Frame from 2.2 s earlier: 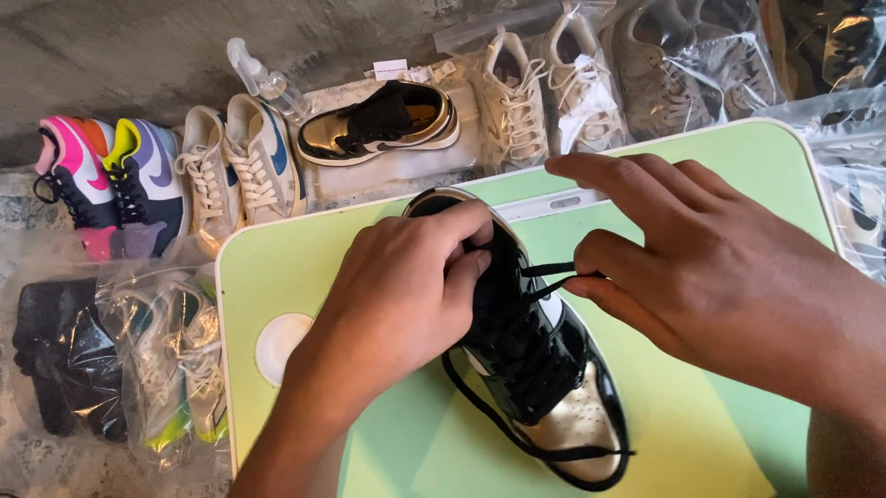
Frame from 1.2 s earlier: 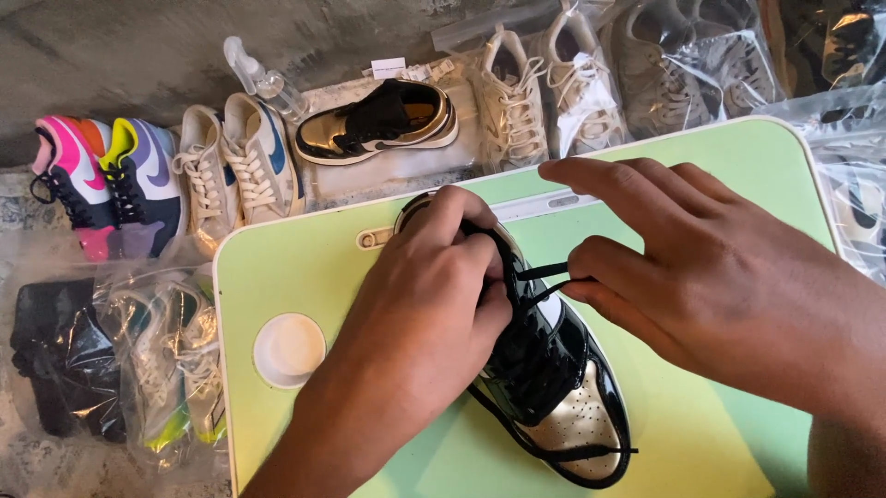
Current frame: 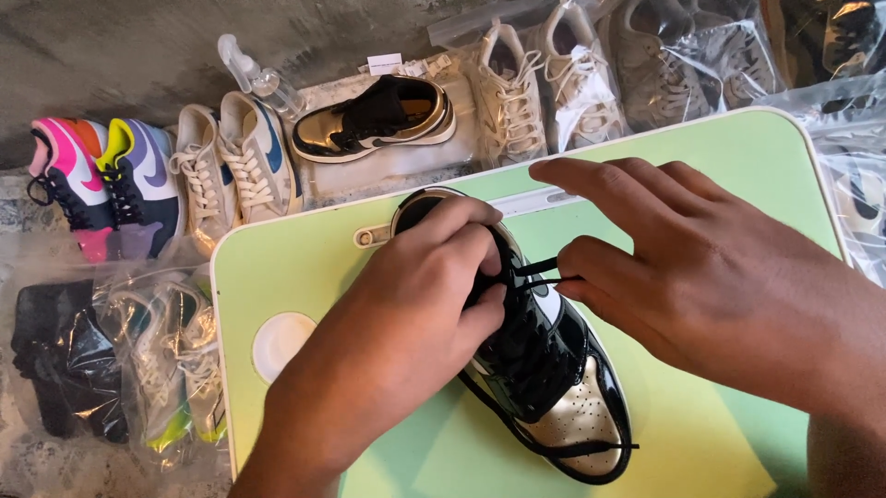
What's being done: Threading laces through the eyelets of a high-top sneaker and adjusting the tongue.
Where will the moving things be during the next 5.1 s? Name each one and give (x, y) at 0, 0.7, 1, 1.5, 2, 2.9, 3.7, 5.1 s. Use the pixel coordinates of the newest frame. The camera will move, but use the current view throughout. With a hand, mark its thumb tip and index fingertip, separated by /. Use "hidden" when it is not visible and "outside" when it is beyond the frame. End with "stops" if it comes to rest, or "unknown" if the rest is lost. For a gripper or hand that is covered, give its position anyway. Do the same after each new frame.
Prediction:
black and gold sneaker: (523, 339) (523, 338) (526, 339) (524, 338) (527, 339) (528, 341) (528, 341) (549, 345)
black shoelace: (537, 279) (534, 279) (529, 281) (535, 288) (532, 291) (523, 325) (522, 329) (543, 352)
left hand: (496, 294)/(488, 284) (489, 309)/(461, 313) (510, 285)/(476, 285) (490, 287)/(480, 295) (499, 304)/(472, 305) (490, 289)/(475, 299) (496, 282)/(486, 276) (545, 264)/(546, 252)
right hand: (568, 287)/(589, 267) (570, 287)/(573, 265) (569, 281)/(571, 269) (573, 293)/(575, 275) (579, 279)/(555, 269) (619, 264)/(513, 242) (608, 270)/(528, 248) (586, 267)/(580, 250)

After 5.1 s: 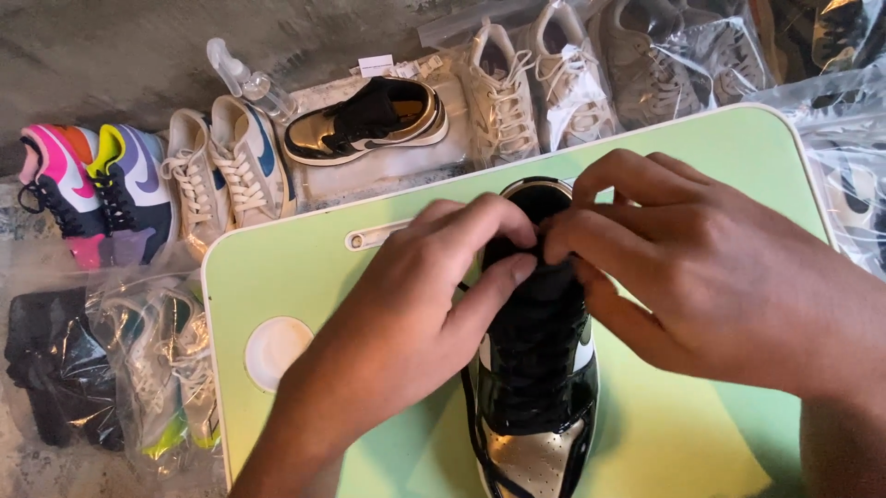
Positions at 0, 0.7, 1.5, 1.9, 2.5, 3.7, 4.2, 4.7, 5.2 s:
black and gold sneaker: (534, 346) (540, 346) (540, 346) (538, 348) (543, 348) (545, 350) (541, 349) (538, 355) (503, 294)
black shoelace: (529, 353) (537, 353) (537, 356) (534, 359) (541, 360) (526, 370) (523, 390) (528, 370) (486, 348)
left hand: (529, 264)/(530, 252) (524, 271)/(518, 281) (533, 272)/(534, 286) (520, 289)/(514, 295) (534, 285)/(521, 264) (453, 370)/(473, 380) (493, 491)/(444, 445) (524, 299)/(477, 299) (569, 300)/(511, 171)
right hand: (570, 267)/(565, 250) (578, 280)/(562, 282) (574, 279)/(545, 277) (542, 293)/(553, 284) (541, 300)/(571, 299) (533, 297)/(565, 296) (536, 299)/(541, 292) (542, 300)/(536, 297) (534, 224)/(532, 216)

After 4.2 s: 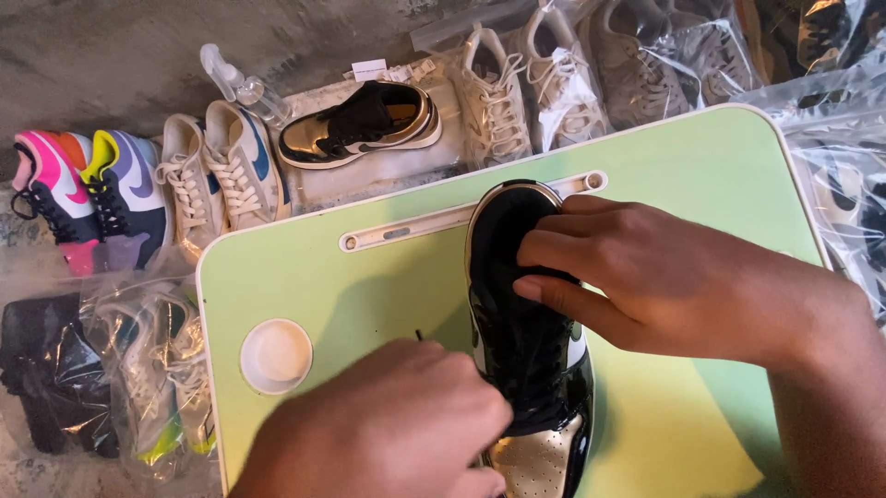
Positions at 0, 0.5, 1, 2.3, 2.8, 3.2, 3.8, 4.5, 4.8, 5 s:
black and gold sneaker: (532, 346) (529, 352) (494, 293) (513, 271) (509, 273) (501, 281) (498, 293) (500, 277) (485, 277) (485, 277)
black shoelace: (515, 387) (516, 369) (472, 349) (442, 284) (412, 289) (413, 290) (408, 317) (453, 357) (476, 356) (492, 350)
left hand: (486, 487)/(437, 443) (514, 297)/(468, 298) (556, 297)/(500, 171) (435, 278)/(420, 297) (384, 310)/(373, 328) (395, 300)/(387, 317) (398, 324)/(394, 344) (438, 411)/(417, 441) (491, 462)/(471, 486) (520, 469)/(497, 489)
right hand: (525, 297)/(531, 290) (531, 297)/(526, 295) (523, 223)/(521, 215) (557, 293)/(593, 226) (552, 294)/(592, 228) (552, 301)/(589, 231) (546, 293)/(586, 252) (539, 260)/(577, 151) (520, 317)/(520, 333) (475, 340)/(480, 338)

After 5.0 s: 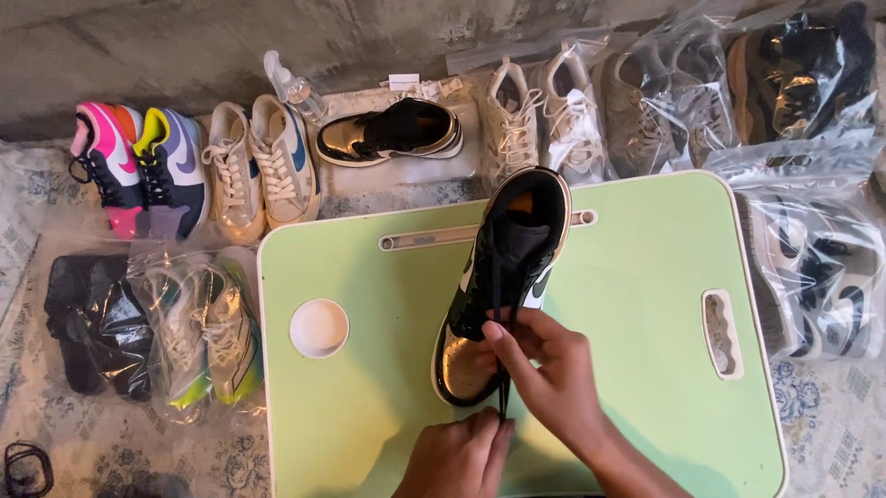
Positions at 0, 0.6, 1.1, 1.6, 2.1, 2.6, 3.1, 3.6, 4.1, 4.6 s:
black shoelace: (501, 339) (494, 325) (485, 334) (481, 342) (469, 355) (497, 313) stops
left hand: (508, 429)/(489, 442) (488, 414)/(456, 305) (467, 368)/(450, 307) (466, 375)/(449, 305) (449, 316)/(451, 297) (493, 298)/(479, 298) (487, 325)/(478, 325) (486, 325)/(482, 326) (496, 328)/(483, 336) (491, 323)/(470, 317)
right hand: (490, 330)/(491, 329) (480, 344)/(478, 370) (463, 352)/(448, 396) (464, 374)/(442, 403) (457, 466)/(459, 418) (528, 327)/(542, 332) (524, 239)/(522, 213) (527, 226)/(521, 239) (526, 224)/(522, 234) (535, 276)/(544, 282)

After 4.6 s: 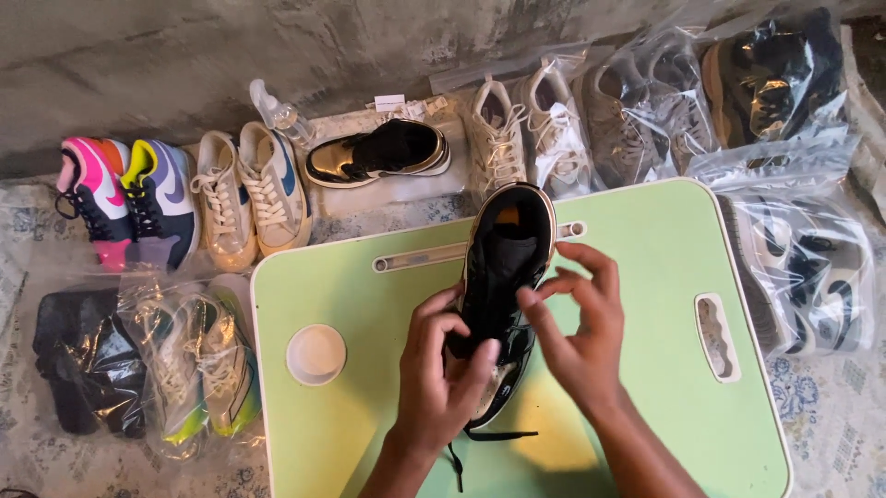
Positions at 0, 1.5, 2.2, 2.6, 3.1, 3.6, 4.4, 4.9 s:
black and gold sneaker: (501, 302) (517, 315) (508, 331) (488, 317) (466, 256) (464, 244) stops
black shoelace: (491, 332) (432, 327) (470, 272) (458, 251) (417, 218) (409, 216) stops
left hand: (486, 342)/(465, 337) (424, 366)/(409, 288) (431, 264)/(428, 225) (453, 249)/(436, 206) (472, 320)/(449, 239) (462, 295)/(457, 254) (474, 284)/(475, 260) (463, 287)/(468, 282)
right hand: (526, 293)/(536, 298) (577, 361)/(608, 251) (512, 447)/(574, 352) (464, 426)/(543, 327) (439, 355)/(521, 257) (500, 292)/(493, 258) (505, 284)/(500, 277) (515, 284)/(503, 285)

